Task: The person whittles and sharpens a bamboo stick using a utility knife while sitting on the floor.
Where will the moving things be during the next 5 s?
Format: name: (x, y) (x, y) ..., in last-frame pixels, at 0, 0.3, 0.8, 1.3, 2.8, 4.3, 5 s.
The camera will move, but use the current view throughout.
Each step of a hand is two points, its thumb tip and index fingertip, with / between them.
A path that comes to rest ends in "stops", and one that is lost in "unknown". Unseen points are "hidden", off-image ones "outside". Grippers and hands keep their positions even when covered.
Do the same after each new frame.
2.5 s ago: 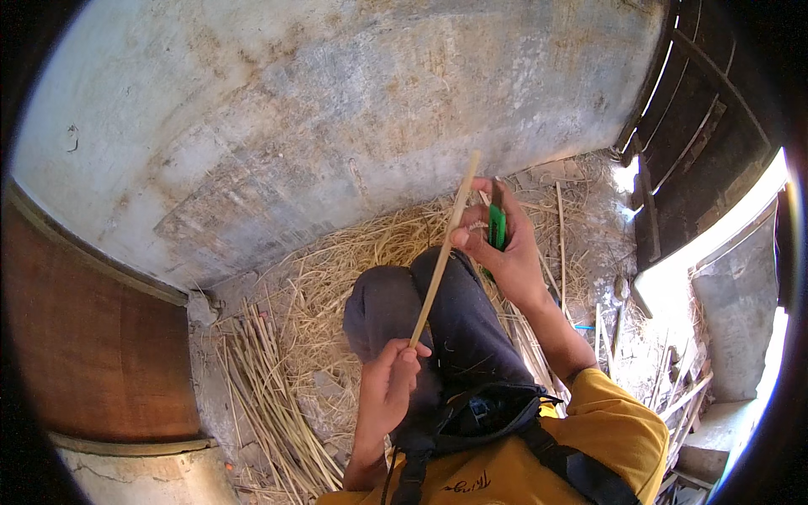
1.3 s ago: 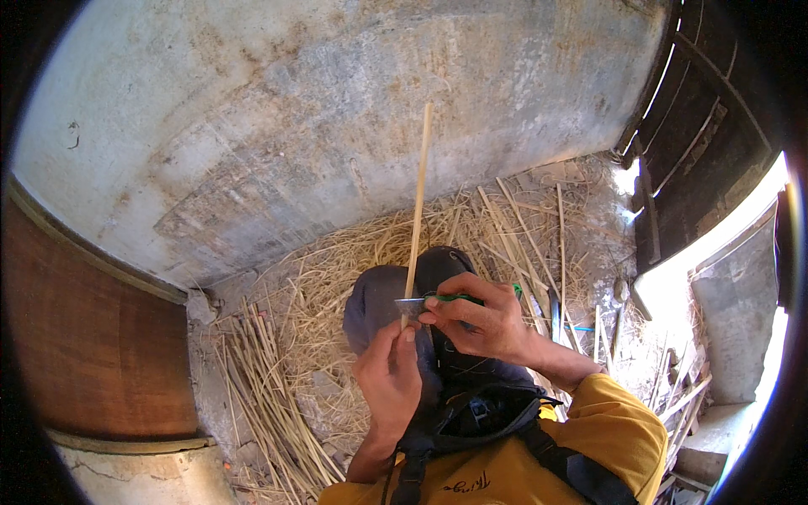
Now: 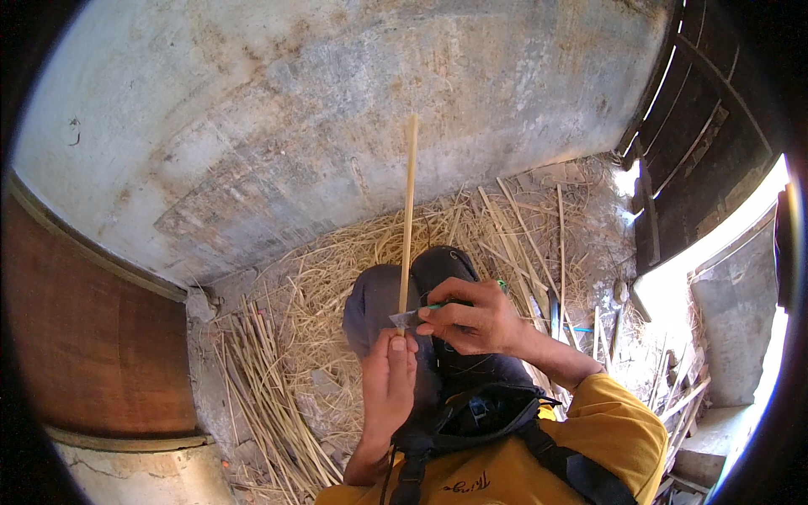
thin bamboo stick: (407, 252) (406, 254) (398, 257) (414, 302) (420, 258) (397, 297) (416, 281)
green utility knife: (441, 307) (442, 303) (437, 300) (492, 200) (443, 312) (488, 192) (465, 254)
left hand: (397, 337)/(412, 350) (399, 337)/(409, 348) (392, 342)/(401, 350) (401, 368)/(405, 376) (414, 330)/(421, 331) (393, 361)/(403, 361) (406, 326)/(412, 320)
right hand: (424, 332)/(427, 317) (422, 326)/(426, 314) (414, 323)/(418, 310) (471, 193)/(476, 188) (423, 327)/(438, 306) (473, 193)/(474, 187) (434, 262)/(431, 245)

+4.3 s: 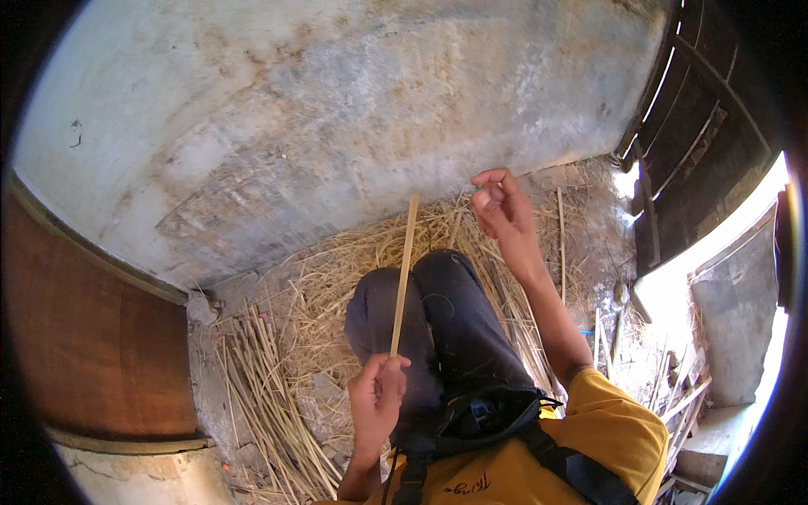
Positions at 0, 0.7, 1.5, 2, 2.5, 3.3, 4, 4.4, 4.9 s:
thin bamboo stick: (400, 300) (419, 284) (417, 273) (415, 273) (407, 288) (419, 326) (402, 296) (418, 281) (416, 281)
green utility knife: (490, 196) (468, 257) (441, 304) (440, 299) (434, 283) (486, 189) (483, 231) (442, 299) (453, 299)
left hand: (397, 363)/(406, 363) (409, 329)/(415, 323) (409, 329)/(410, 331) (410, 330)/(410, 332) (402, 336)/(403, 338) (405, 360)/(405, 367) (396, 344)/(400, 338) (410, 335)/(413, 333) (408, 334)/(408, 336)
right hand: (475, 197)/(476, 191) (437, 265)/(434, 249) (432, 322)/(442, 304) (432, 315)/(443, 305) (426, 299)/(436, 286) (468, 186)/(478, 182) (467, 234)/(469, 214) (434, 315)/(439, 296) (431, 323)/(433, 309)

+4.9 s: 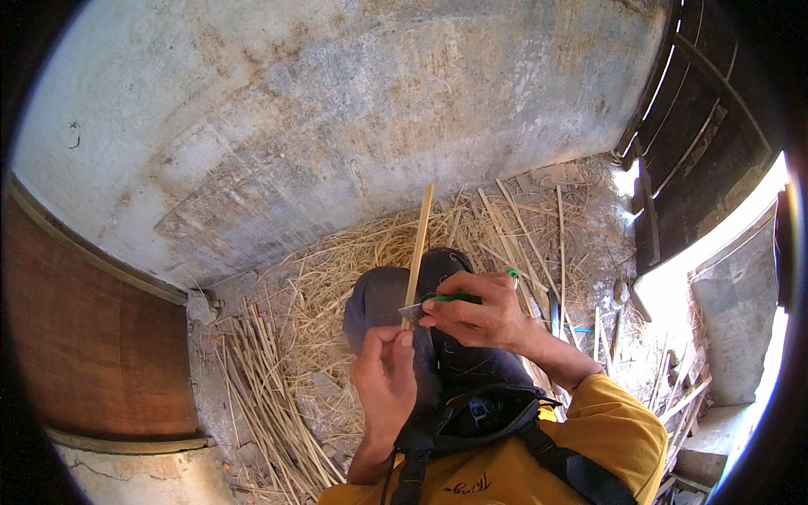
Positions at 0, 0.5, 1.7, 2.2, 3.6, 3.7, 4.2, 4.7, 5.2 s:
thin bamboo stick: (413, 280) (408, 282) (404, 292) (414, 286) (408, 325) (417, 330) (414, 315) (377, 314) (411, 311)
green utility knife: (449, 299) (441, 291) (451, 295) (446, 310) (465, 271) (488, 223) (479, 234) (492, 247) (499, 240)
left hand: (404, 334)/(405, 336) (402, 339)/(402, 340) (399, 348)/(408, 342) (402, 343)/(409, 343) (401, 361)/(406, 363) (405, 372)/(409, 374) (401, 350)/(398, 349) (374, 320)/(365, 314) (398, 331)/(397, 322)
right hand: (428, 323)/(430, 309) (425, 312)/(429, 297) (431, 307)/(437, 288) (423, 332)/(424, 320) (434, 271)/(436, 267) (464, 213)/(467, 210) (456, 240)/(448, 227) (461, 251)/(470, 256) (477, 239)/(469, 241)

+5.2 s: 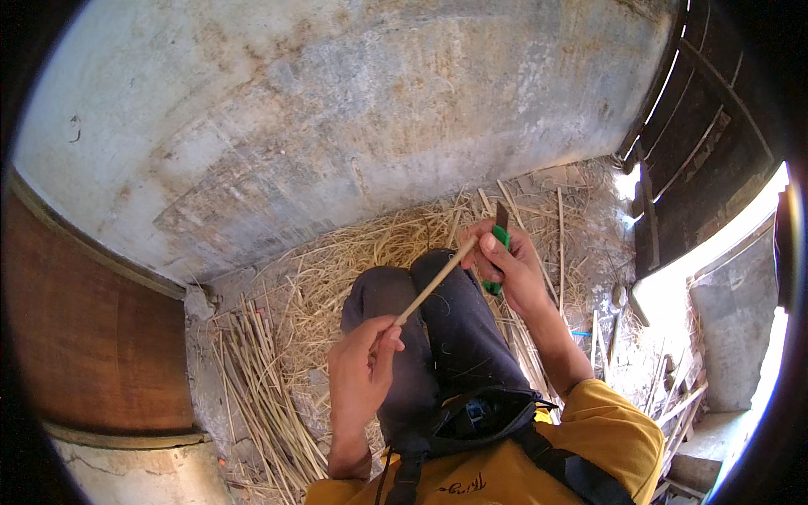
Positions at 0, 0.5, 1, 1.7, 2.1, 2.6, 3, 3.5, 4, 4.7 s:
thin bamboo stick: (409, 312) (422, 300) (426, 291) (432, 334) (398, 308) (416, 290) (415, 291) (409, 318) (393, 322) (408, 321)
green utility knife: (500, 242) (454, 291) (455, 298) (520, 201) (471, 261) (447, 300) (449, 292) (466, 271) (483, 224) (484, 251)
left hand: (396, 332)/(395, 322) (413, 326)/(419, 321) (417, 330)/(419, 326) (419, 362)/(416, 357) (398, 337)/(389, 328) (412, 333)/(402, 332) (411, 338)/(403, 337) (406, 351)/(399, 352) (392, 346)/(382, 343) (403, 336)/(391, 333)
right hand: (477, 241)/(469, 242) (445, 306)/(454, 295) (438, 316)/(448, 305) (496, 202)/(498, 199) (447, 265)/(462, 246) (426, 322)/(434, 308) (426, 311)/(438, 300) (442, 263)/(451, 256) (467, 222)/(461, 213) (451, 260)/(444, 240)

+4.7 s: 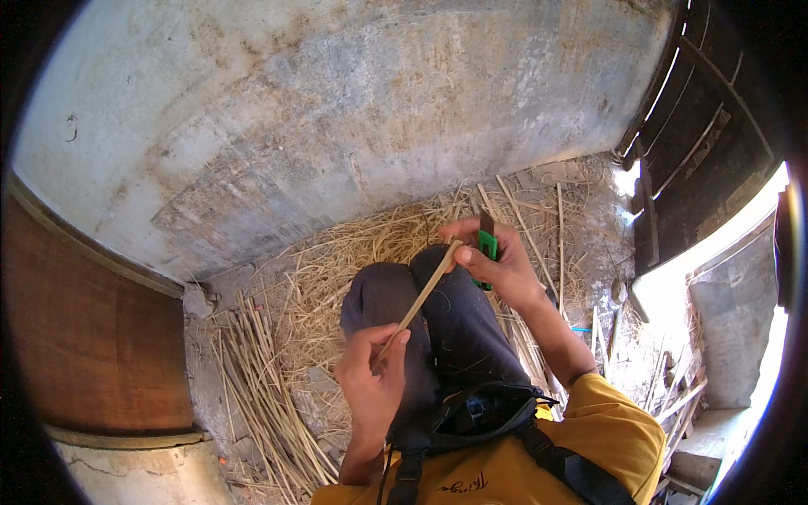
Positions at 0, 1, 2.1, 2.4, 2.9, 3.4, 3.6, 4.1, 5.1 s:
thin bamboo stick: (409, 318) (414, 305) (401, 317) (358, 310) (308, 260) (305, 269) (303, 269) (327, 311) (397, 304)
green utility knife: (486, 246) (446, 295) (476, 246) (476, 257) (475, 275) (470, 294) (468, 294) (487, 273) (542, 212)
left hand: (404, 333)/(391, 331) (409, 334)/(398, 334) (391, 338)/(383, 337) (356, 318)/(349, 313) (378, 300)/(362, 273) (378, 291)/(376, 279) (375, 289)/(374, 276) (390, 307)/(391, 286) (387, 331)/(386, 318)
right hand: (453, 255)/(445, 235) (430, 313)/(442, 296) (446, 255)/(441, 248) (447, 276)/(448, 271) (448, 270)/(449, 268) (441, 297)/(434, 294) (440, 297)/(426, 294) (453, 272)/(442, 271) (532, 208)/(535, 195)

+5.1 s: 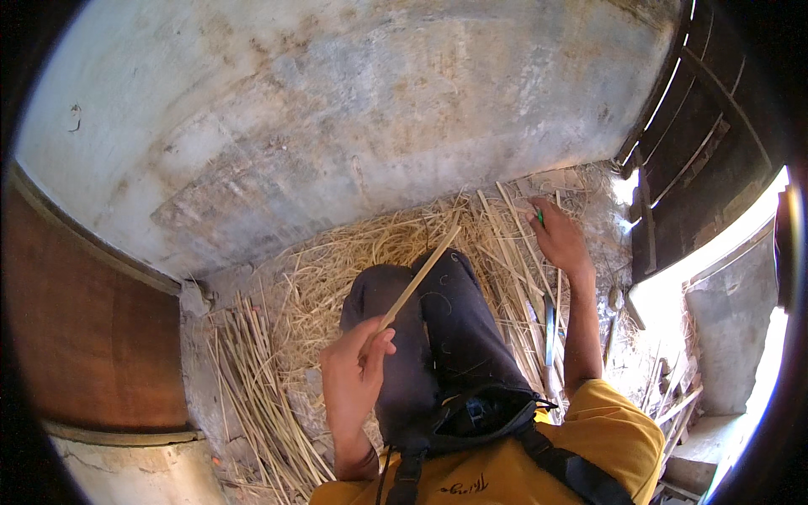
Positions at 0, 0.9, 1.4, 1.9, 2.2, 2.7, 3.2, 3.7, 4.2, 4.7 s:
thin bamboo stick: (398, 306) (415, 289) (417, 287) (415, 287) (412, 289) (410, 315) (418, 299) (420, 299) (413, 305) (411, 322)
green utility knife: (540, 218) (448, 296) (449, 291) (445, 291) (442, 292) (494, 243) (442, 307) (445, 305) (446, 293) (485, 265)
left hand: (388, 332)/(387, 319) (418, 323)/(413, 311) (410, 326)/(411, 317) (410, 336)/(410, 330) (405, 343)/(405, 335) (405, 355)/(407, 345) (408, 339)/(413, 331) (410, 344)/(412, 336) (405, 348)/(408, 341) (402, 361)/(402, 354)
right hand: (531, 214)/(534, 201) (436, 319)/(440, 305) (437, 313)/(445, 301) (433, 313)/(441, 301) (434, 306)/(441, 296) (473, 242)/(482, 229) (429, 331)/(437, 317) (429, 329)/(439, 317) (428, 314)/(440, 306) (466, 247)/(473, 244)

